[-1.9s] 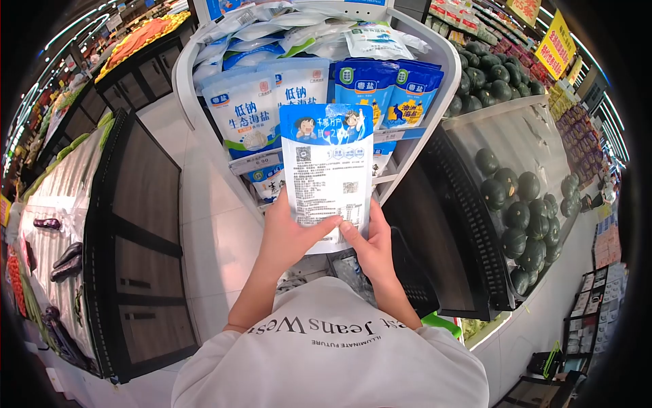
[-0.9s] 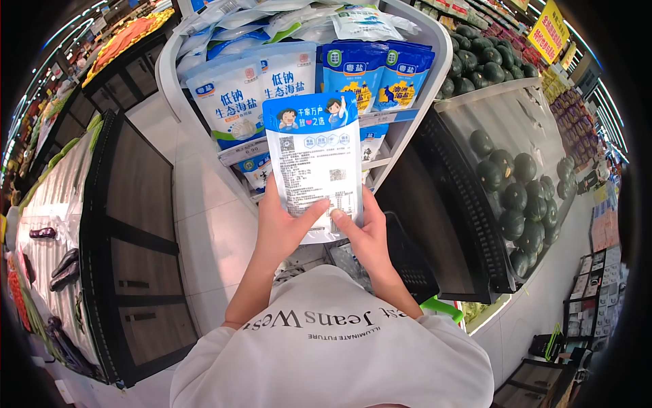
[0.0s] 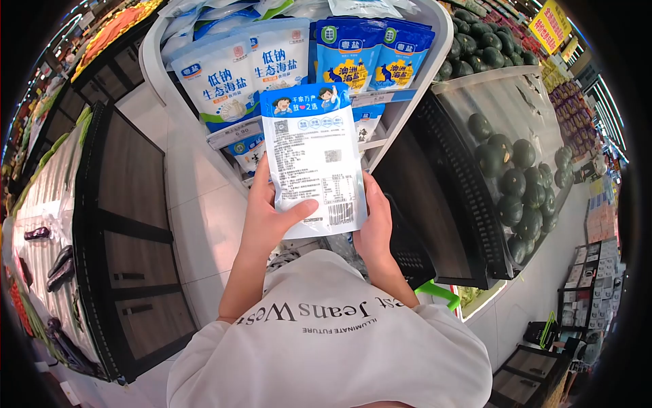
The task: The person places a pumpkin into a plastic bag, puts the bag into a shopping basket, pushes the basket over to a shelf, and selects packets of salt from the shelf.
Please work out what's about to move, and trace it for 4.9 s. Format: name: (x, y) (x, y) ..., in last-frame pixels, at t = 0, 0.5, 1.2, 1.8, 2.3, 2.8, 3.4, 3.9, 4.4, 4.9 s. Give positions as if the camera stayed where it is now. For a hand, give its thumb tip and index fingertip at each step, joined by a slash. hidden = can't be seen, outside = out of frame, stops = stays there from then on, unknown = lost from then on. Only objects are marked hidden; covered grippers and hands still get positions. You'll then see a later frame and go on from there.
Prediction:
white low-sodium salt packet with blue lettering and green stripe: (314, 161) (313, 161) (303, 194) (320, 239) (343, 241) (337, 245) (354, 242) stops
left hand: (318, 203)/(286, 145) (317, 205)/(285, 150) (281, 187)/(309, 174) (330, 235)/(336, 225) (353, 238)/(360, 232) (354, 223)/(347, 214) (316, 186)/(340, 187) (307, 188)/(313, 181) (315, 205)/(328, 207) (296, 247)/(291, 239)
right hand: (367, 183)/(345, 168) (363, 188)/(344, 170) (308, 236)/(320, 197) (337, 240)/(337, 232) (361, 242)/(363, 236) (353, 244)/(359, 237) (322, 223)/(331, 200) (351, 185)/(326, 175) (320, 234)/(323, 222) (345, 275)/(351, 274)

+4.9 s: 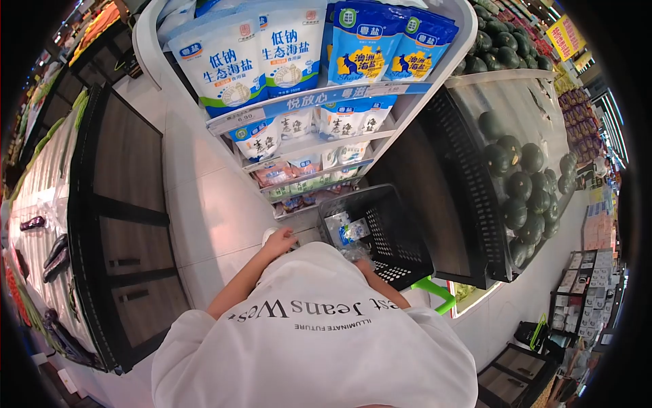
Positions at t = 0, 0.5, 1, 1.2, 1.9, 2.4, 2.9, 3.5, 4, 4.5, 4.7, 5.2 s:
blue-topped white sea salt packet with black calligraphy: (258, 139) (258, 139) (258, 139) (258, 139) (262, 139) (262, 138) (276, 155) (291, 165) (303, 197) (295, 210) (297, 212) (307, 203)
left hand: (297, 238)/(291, 228) (279, 249)/(277, 248) (270, 245)/(265, 242) (276, 224)/(271, 214) (265, 162)/(239, 144) (258, 162)/(243, 148) (260, 160)/(257, 158) (264, 178)/(267, 173) (292, 211)/(287, 195) (294, 220)/(292, 205) (293, 218)/(293, 206) (309, 234)/(305, 215)
right hand: (344, 266)/(350, 264) (344, 261)/(347, 260) (345, 263)/(348, 262) (341, 257)/(344, 257) (275, 141)/(286, 119) (274, 138)/(282, 119) (282, 149)/(288, 138) (300, 166)/(301, 146) (303, 221)/(299, 207) (300, 226)/(295, 217) (301, 229)/(297, 221) (313, 241)/(308, 229)

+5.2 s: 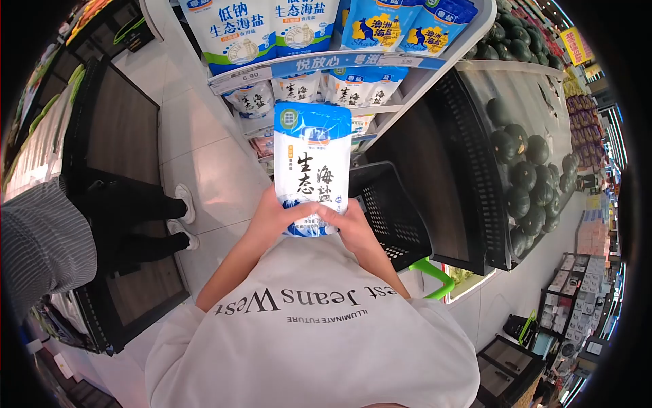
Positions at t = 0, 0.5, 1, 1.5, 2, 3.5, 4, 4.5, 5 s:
blue-topped white sea salt packet with black calligraphy: (312, 168) (314, 160) (319, 161) (313, 159) (305, 171) (319, 162) (323, 160) (323, 164) (329, 170)
left hand: (314, 200)/(310, 180) (321, 199)/(315, 175) (324, 198)/(323, 180) (319, 195)/(316, 175) (301, 180)/(306, 177) (317, 184)/(320, 174) (318, 191)/(322, 177) (318, 196)/(322, 181) (323, 201)/(328, 188)
right hand: (318, 209)/(311, 197) (326, 215)/(317, 202) (330, 211)/(324, 199) (330, 205)/(320, 197) (346, 193)/(327, 192) (323, 211)/(325, 183) (314, 221)/(315, 193) (319, 220)/(326, 189) (329, 221)/(334, 194)

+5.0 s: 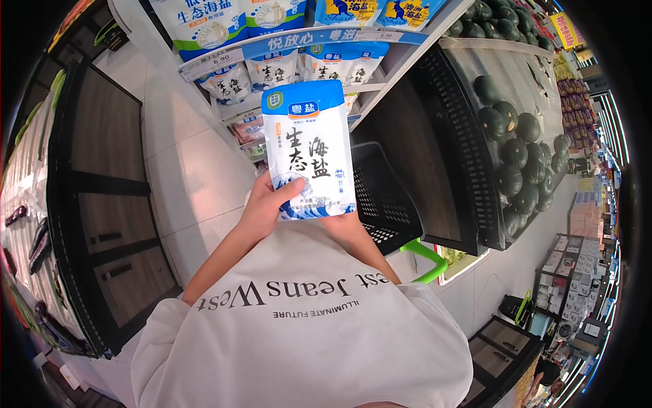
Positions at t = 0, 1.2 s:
blue-topped white sea salt packet with black calligraphy: (309, 151) (331, 130)
left hand: (300, 181)/(305, 167) (320, 177)/(328, 153)
right hand: (308, 202)/(311, 173) (340, 169)/(367, 136)

